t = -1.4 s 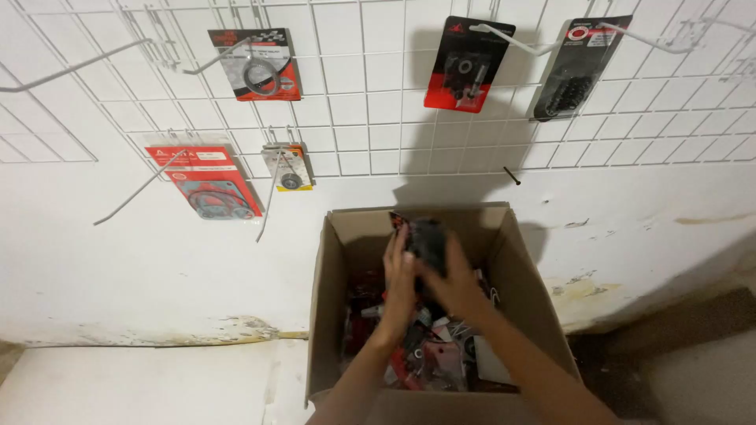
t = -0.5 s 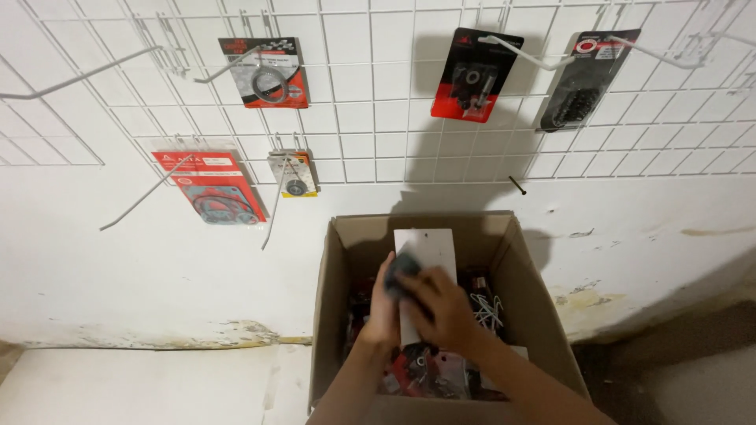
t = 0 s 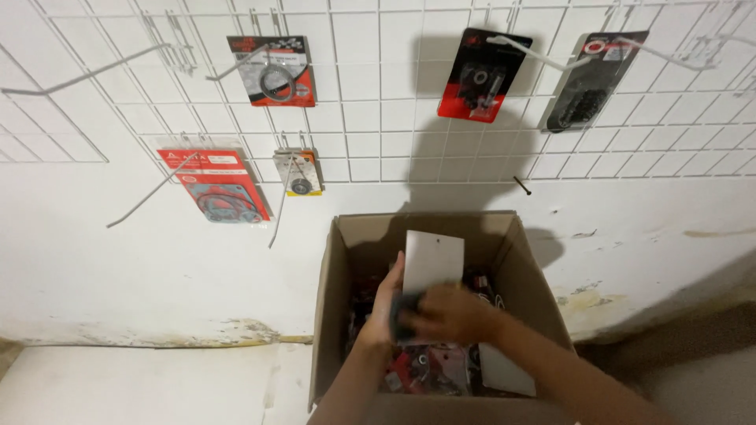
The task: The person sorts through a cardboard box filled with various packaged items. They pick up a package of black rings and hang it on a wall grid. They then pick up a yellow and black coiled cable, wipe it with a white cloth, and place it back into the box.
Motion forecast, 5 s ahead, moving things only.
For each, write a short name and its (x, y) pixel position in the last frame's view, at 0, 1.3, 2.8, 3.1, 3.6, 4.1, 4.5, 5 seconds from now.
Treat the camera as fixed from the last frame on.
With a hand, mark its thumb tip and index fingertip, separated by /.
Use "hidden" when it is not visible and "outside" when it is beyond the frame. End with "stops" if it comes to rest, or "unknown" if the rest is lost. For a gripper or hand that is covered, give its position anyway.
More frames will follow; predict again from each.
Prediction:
yellow and dark grey cloth: (406, 316) (434, 275) (427, 259) (426, 259) (413, 313) (427, 273) (421, 309) (430, 244)
left hand: (399, 253)/(432, 265) (395, 249)/(423, 255) (404, 261)/(429, 269) (402, 259)/(414, 264) (385, 250)/(427, 273) (399, 252)/(405, 258) (388, 249)/(421, 256) (389, 252)/(416, 252)
right hand: (417, 329)/(404, 321) (439, 296)/(433, 283) (426, 258)/(431, 243) (424, 263)/(428, 245) (422, 326)/(410, 317) (436, 295)/(442, 290) (432, 330)/(423, 313) (426, 246)/(434, 238)

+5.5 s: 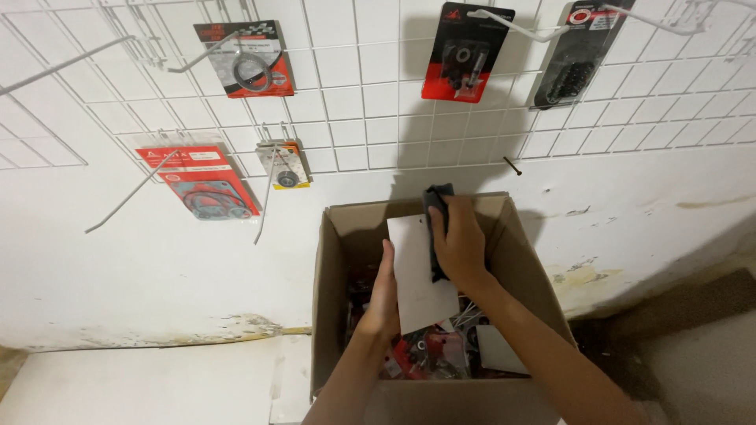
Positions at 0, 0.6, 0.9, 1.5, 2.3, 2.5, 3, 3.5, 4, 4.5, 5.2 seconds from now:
orange and black card of black rings: (422, 273) (418, 267) (414, 266) (414, 270) (437, 252) (433, 254) (400, 241) (399, 237) (402, 238) (427, 257) (379, 242)
yellow and dark grey cloth: (438, 218) (399, 257) (437, 236) (404, 241) (478, 280) (480, 283) (437, 263) (405, 296) (431, 269) (439, 240) (440, 280)
left hand: (387, 243)/(415, 248) (379, 242)/(417, 244) (375, 238)/(414, 243) (378, 244)/(416, 245) (413, 257)/(384, 228) (412, 255)/(419, 243) (372, 244)/(411, 241) (370, 245)/(413, 243) (373, 246)/(407, 240) (402, 253)/(418, 255) (361, 248)/(363, 239)
right hand: (432, 210)/(441, 200) (407, 273)/(409, 256) (427, 242)/(432, 228) (407, 267)/(406, 249) (467, 261)/(495, 236) (467, 264)/(481, 235) (456, 288)/(444, 255) (426, 333)/(405, 293) (462, 294)/(442, 262) (455, 260)/(445, 222) (432, 261)/(435, 251)

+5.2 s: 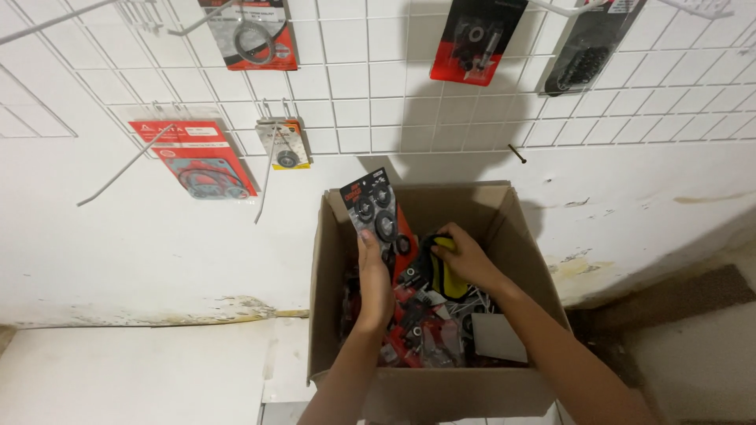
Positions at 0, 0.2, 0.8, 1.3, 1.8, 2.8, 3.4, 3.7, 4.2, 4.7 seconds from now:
orange and black card of black rings: (382, 227) (370, 225) (381, 196) (338, 36) outside outside outside outside outside outside
yellow and dark grey cloth: (444, 266) (445, 280) stops
left hand: (365, 232)/(365, 223) (355, 231)/(356, 217) (354, 199)/(361, 181) (282, 58)/(272, 42) outside outside outside outside outside outside
right hand: (433, 248)/(437, 237) (428, 254)/(433, 241) (427, 196)/(411, 200) (420, 73)/(416, 67) unknown

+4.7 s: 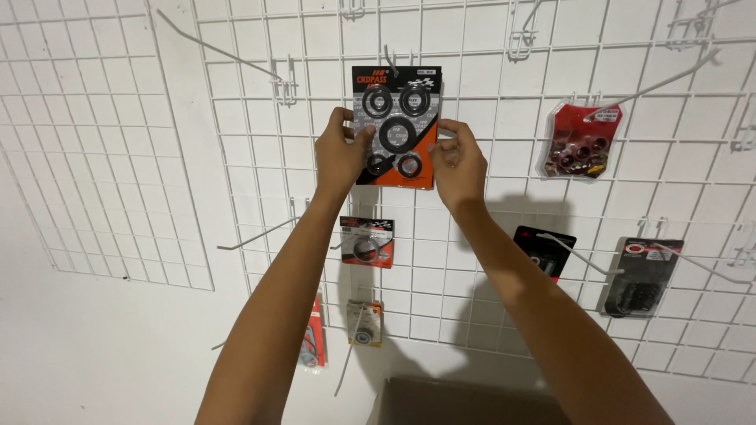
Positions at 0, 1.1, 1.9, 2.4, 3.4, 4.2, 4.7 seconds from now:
left hand: (372, 126)/(358, 122) (366, 188)/(346, 178) outside outside outside (456, 422)/outside outside
right hand: (432, 148)/(439, 125) (443, 211)/(439, 204) outside outside outside outside outside

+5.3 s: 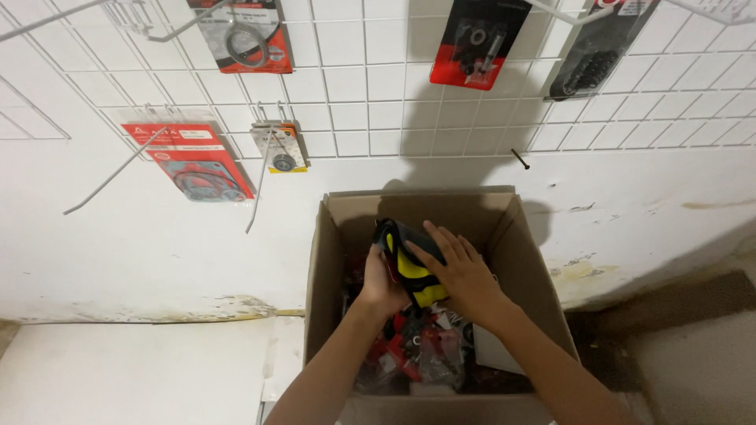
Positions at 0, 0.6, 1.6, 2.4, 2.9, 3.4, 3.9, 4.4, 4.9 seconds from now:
yellow and dark grey cloth: (413, 262) (439, 247) (415, 244) (413, 241) (421, 230) (418, 242) (415, 242) (445, 236) (426, 238)
small red and black parts package: (395, 264) (400, 257) (396, 249) (404, 266) (414, 276) (404, 265) (403, 264) (418, 262) (412, 264)
left hand: (381, 240)/(419, 236) (398, 229)/(409, 231) (372, 229)/(422, 235) (390, 231)/(427, 242) (401, 236)/(431, 247) (385, 227)/(420, 240) (383, 227)/(426, 238) (402, 228)/(417, 232) (389, 229)/(427, 238)
right hand: (439, 300)/(408, 243) (458, 231)/(452, 232) (432, 287)/(417, 263) (437, 282)/(409, 255) (438, 268)/(413, 244) (443, 285)/(417, 258) (444, 281)/(419, 263) (446, 272)/(444, 215) (446, 271)/(429, 225)

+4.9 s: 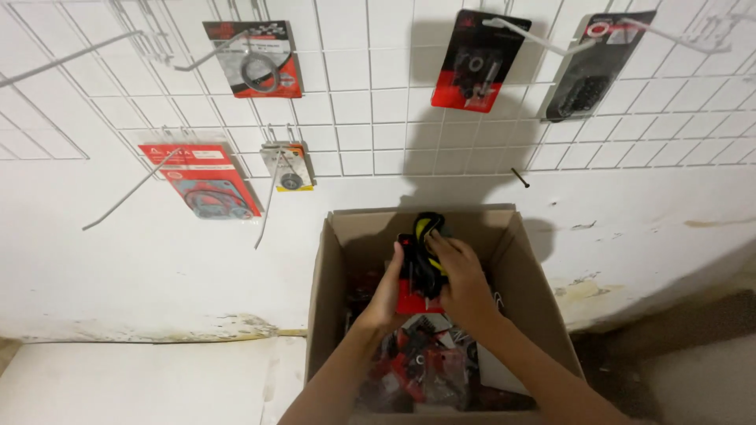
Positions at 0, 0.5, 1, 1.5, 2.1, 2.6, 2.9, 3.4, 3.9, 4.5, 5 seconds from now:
yellow and dark grey cloth: (429, 251) (421, 266) (416, 281) (410, 261) (429, 247) (423, 246) (439, 253) (448, 250) (422, 255) (423, 302) (447, 290)
small red and black parts package: (416, 277) (387, 260) (390, 259) (399, 269) (418, 281) (418, 287) (421, 277) (435, 291) (417, 294) (402, 277) (406, 281)
left hand: (393, 243)/(431, 252) (349, 247)/(389, 229) (358, 243)/(400, 232) (372, 240)/(419, 243) (394, 247)/(437, 257) (405, 253)/(438, 259) (405, 241)/(447, 252) (416, 258)/(450, 257) (400, 261)/(441, 263) (370, 245)/(408, 236) (355, 257)/(416, 242)
right hand: (450, 285)/(432, 240) (434, 314)/(416, 280) (432, 325)/(412, 292) (439, 299)/(419, 277) (450, 290)/(426, 251) (447, 292)/(419, 260) (448, 305)/(428, 256) (461, 292)/(446, 249) (437, 309)/(416, 269) (433, 355)/(406, 319) (452, 342)/(435, 300)

